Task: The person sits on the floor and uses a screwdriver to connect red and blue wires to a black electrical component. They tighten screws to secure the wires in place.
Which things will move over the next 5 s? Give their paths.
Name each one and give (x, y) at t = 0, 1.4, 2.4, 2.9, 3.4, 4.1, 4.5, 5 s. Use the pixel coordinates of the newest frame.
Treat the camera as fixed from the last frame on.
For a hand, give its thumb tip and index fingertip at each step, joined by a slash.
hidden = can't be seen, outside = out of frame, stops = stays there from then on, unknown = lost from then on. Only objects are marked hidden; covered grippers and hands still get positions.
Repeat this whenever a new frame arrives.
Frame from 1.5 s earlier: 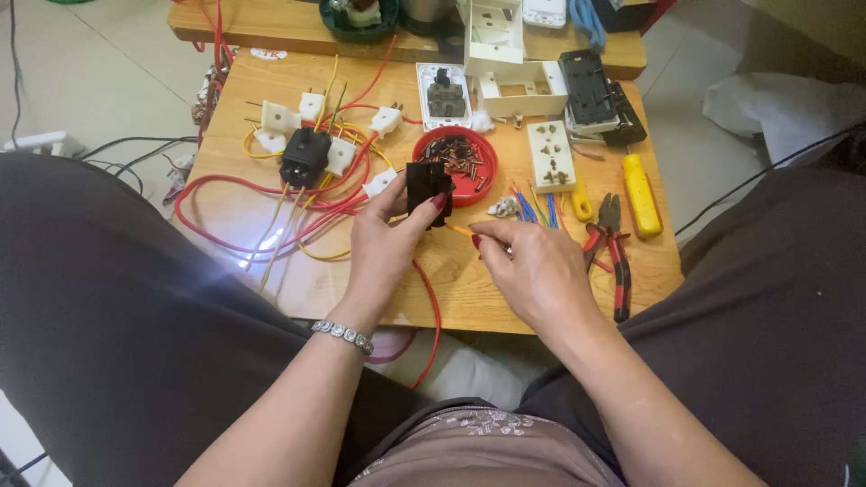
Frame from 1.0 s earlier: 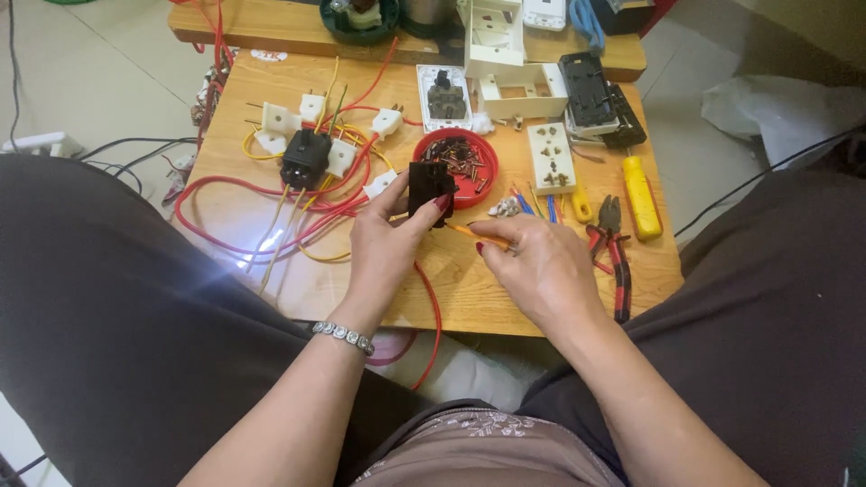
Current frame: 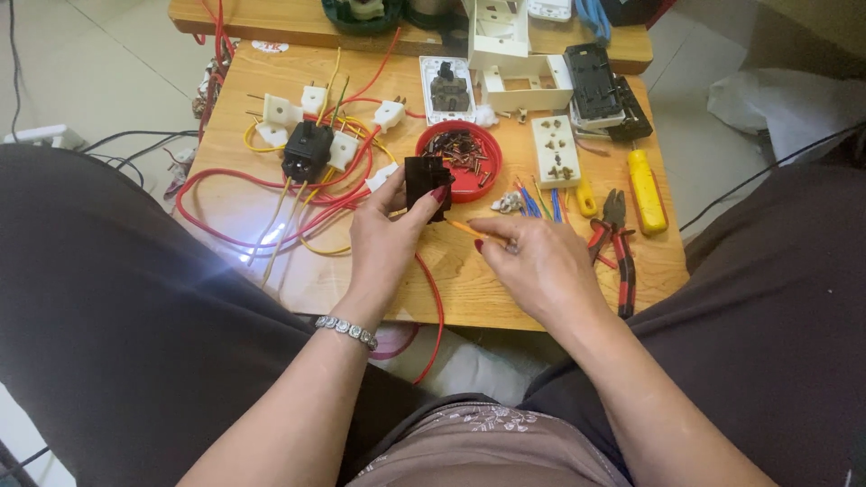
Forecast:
black electrical socket: (426, 187) (397, 160) (418, 178) (409, 177) (404, 180) (409, 182) (413, 183) (423, 181)
short blue wire: hidden (537, 234) (537, 234) (491, 262) (471, 263) (466, 257) (471, 256) (474, 256)
short blue wire: hidden (539, 239) (548, 212) (478, 243) (472, 252) (483, 257) (488, 253) (491, 246)
left hand: (444, 196)/(410, 165) (383, 154)/(381, 154) (407, 170)/(405, 173) (390, 165)/(397, 173) (389, 167)/(374, 169) (391, 170)/(378, 177) (403, 172)/(377, 175) (418, 175)/(391, 167)
right hand: (492, 249)/(471, 231) (566, 216)/(559, 205) (547, 192)/(554, 178) (461, 221)/(458, 205) (453, 235)/(451, 206) (451, 237)/(449, 224) (455, 237)/(455, 225) (457, 235)/(460, 220)

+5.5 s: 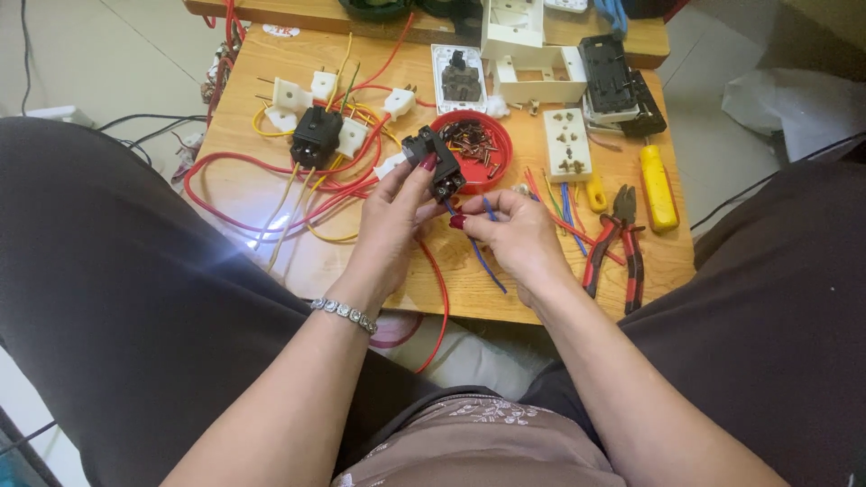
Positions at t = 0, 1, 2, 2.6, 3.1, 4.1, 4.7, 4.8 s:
black electrical socket: (434, 162) (425, 164) (429, 170) (434, 172) (439, 181) (439, 191) stops
orange tester screwdriver: (478, 223) (478, 223) (514, 206) (491, 212) (493, 220) (480, 222) stops
short blue wire: (478, 252) (467, 247) (471, 250) (476, 253) (460, 272) (445, 287) stops
short blue wire: (490, 211) (519, 192) (503, 198) stops
left hand: (434, 158)/(423, 157) (430, 166)/(412, 155) (430, 170)/(418, 160) (437, 174)/(422, 161) (443, 180)/(423, 166) (448, 205)/(420, 180) stops
right hand: (461, 225)/(465, 208) (529, 207)/(516, 185) (541, 219)/(530, 202) (511, 223)/(498, 209) (513, 224)/(499, 214) (507, 237)/(502, 226) (501, 230)/(505, 234) (501, 227)/(506, 242)

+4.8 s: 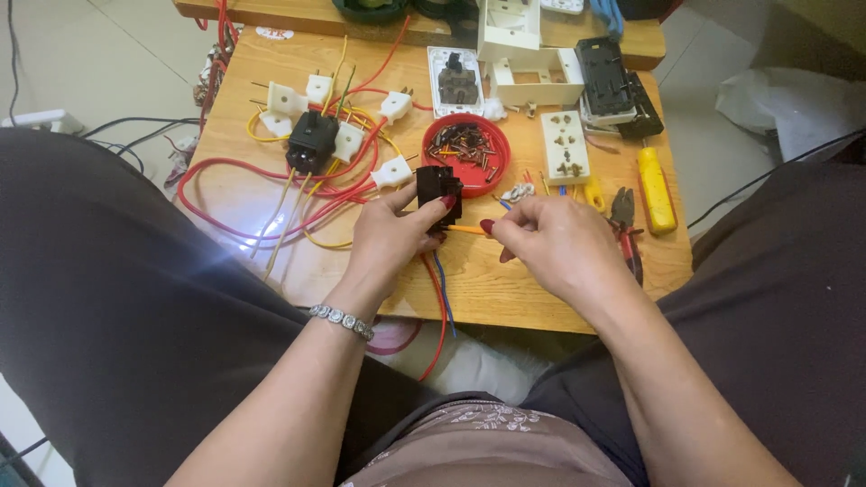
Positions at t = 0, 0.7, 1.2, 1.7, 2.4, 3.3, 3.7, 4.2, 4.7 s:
right hand: (500, 232)/(505, 246) (491, 250)/(501, 233) (498, 254)/(505, 229) (497, 252)/(496, 226) (505, 237)/(504, 254) (500, 231)/(505, 251) (502, 235)/(505, 253) (504, 240)/(502, 243) (504, 241)/(494, 246)

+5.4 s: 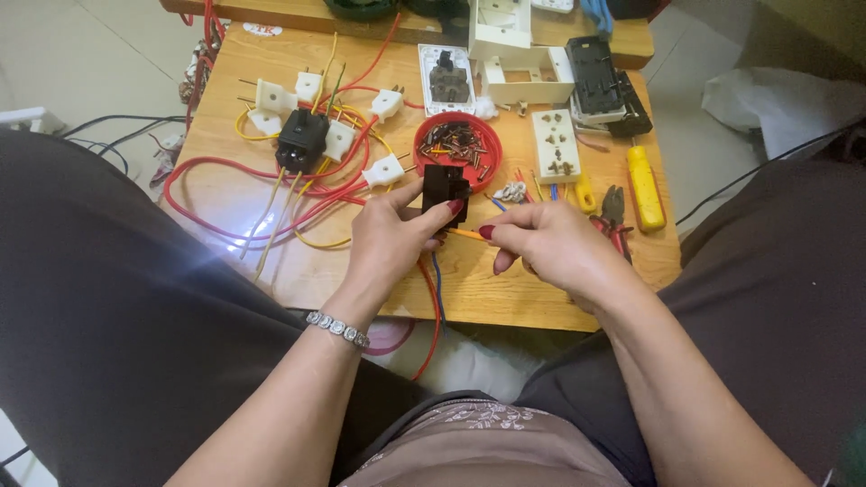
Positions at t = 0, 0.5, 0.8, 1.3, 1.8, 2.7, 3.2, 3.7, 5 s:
orange tester screwdriver: (478, 235) (479, 238) (473, 237) (470, 238) (480, 243) (479, 245) (472, 236) (474, 242) (455, 234)
left hand: (454, 212)/(426, 184) (448, 208)/(416, 183) (454, 213)/(425, 183) (457, 219)/(428, 182) (452, 209)/(419, 177) (448, 211)/(419, 179) (450, 211)/(420, 178) (439, 202)/(412, 176) (446, 212)/(419, 175)
right hand: (498, 236)/(484, 236) (487, 252)/(473, 237) (498, 251)/(476, 241) (493, 247)/(473, 243) (487, 259)/(470, 240) (486, 266)/(474, 243) (491, 250)/(469, 239) (481, 258)/(463, 237) (475, 243)/(453, 234)

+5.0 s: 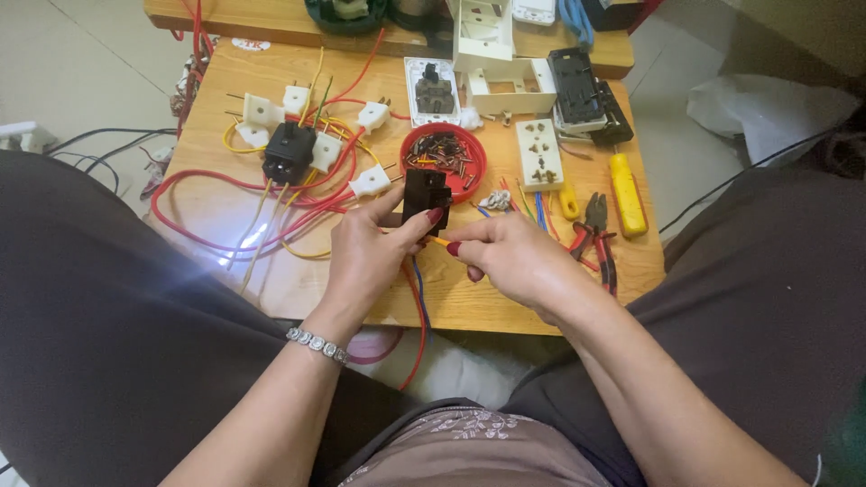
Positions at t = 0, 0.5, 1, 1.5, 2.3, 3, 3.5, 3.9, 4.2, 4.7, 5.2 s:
black electrical socket: (426, 200) (422, 194) (416, 190) (413, 188) (393, 188) (394, 183) (396, 185) (398, 187) (401, 188) (405, 188) (408, 182)
orange tester screwdriver: (445, 243) (442, 241) (439, 234) (437, 233) (519, 209) (521, 210) (481, 219) stops
short blue wire: (421, 292) (420, 286) (425, 285) (423, 284) (434, 262) (430, 260) (429, 257) (436, 261) (441, 269) (448, 264) (448, 267)
short blue wire: (484, 212) (484, 212) hidden hidden (494, 222) (491, 233) (461, 258) stops
left hand: (436, 223)/(410, 187) (433, 216)/(407, 182) (423, 192)/(408, 187) (419, 195)/(400, 186) (378, 179)/(391, 195) (383, 172)/(394, 189) (382, 170)/(395, 190) (388, 176)/(395, 192) (395, 184)/(396, 190) (396, 180)/(401, 193) (409, 177)/(406, 187)
right hand: (465, 253)/(444, 244) (455, 249)/(446, 242) (457, 244)/(435, 235) (453, 247)/(435, 232) (507, 235)/(513, 232) (498, 231)/(480, 215) (458, 250)/(452, 241) (460, 251)/(453, 242) (460, 254)/(454, 244) (462, 247)/(453, 233) (457, 250)/(452, 233)

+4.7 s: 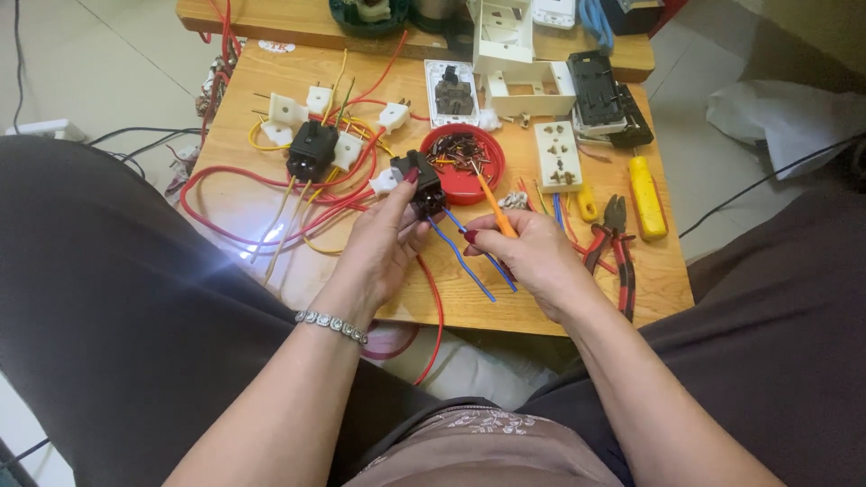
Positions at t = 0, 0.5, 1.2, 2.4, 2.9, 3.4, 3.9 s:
black electrical socket: (421, 184) (424, 178) (426, 175) (429, 174) (427, 182) (420, 189) (431, 198)
orange tester screwdriver: (498, 212) (494, 214) (483, 218) (482, 213) (474, 218) (492, 230) (484, 231)
short blue wire: (461, 260) (462, 263) (451, 273) (453, 277) (442, 282) (432, 281) (422, 297)
short blue wire: (482, 249) (477, 254) (462, 266) (461, 266) (452, 277) (443, 279) (442, 289)
left hand: (412, 176)/(416, 190) (426, 172)/(422, 183) (427, 173)/(426, 178) (431, 177)/(431, 178) (432, 181)/(422, 180) (427, 190)/(418, 189) (440, 200)/(425, 196)
right hand: (476, 242)/(468, 229) (472, 245)/(466, 229) (458, 245)/(459, 232) (452, 236)/(454, 228) (448, 239)/(452, 233) (510, 249)/(502, 229) (494, 243)/(492, 238)

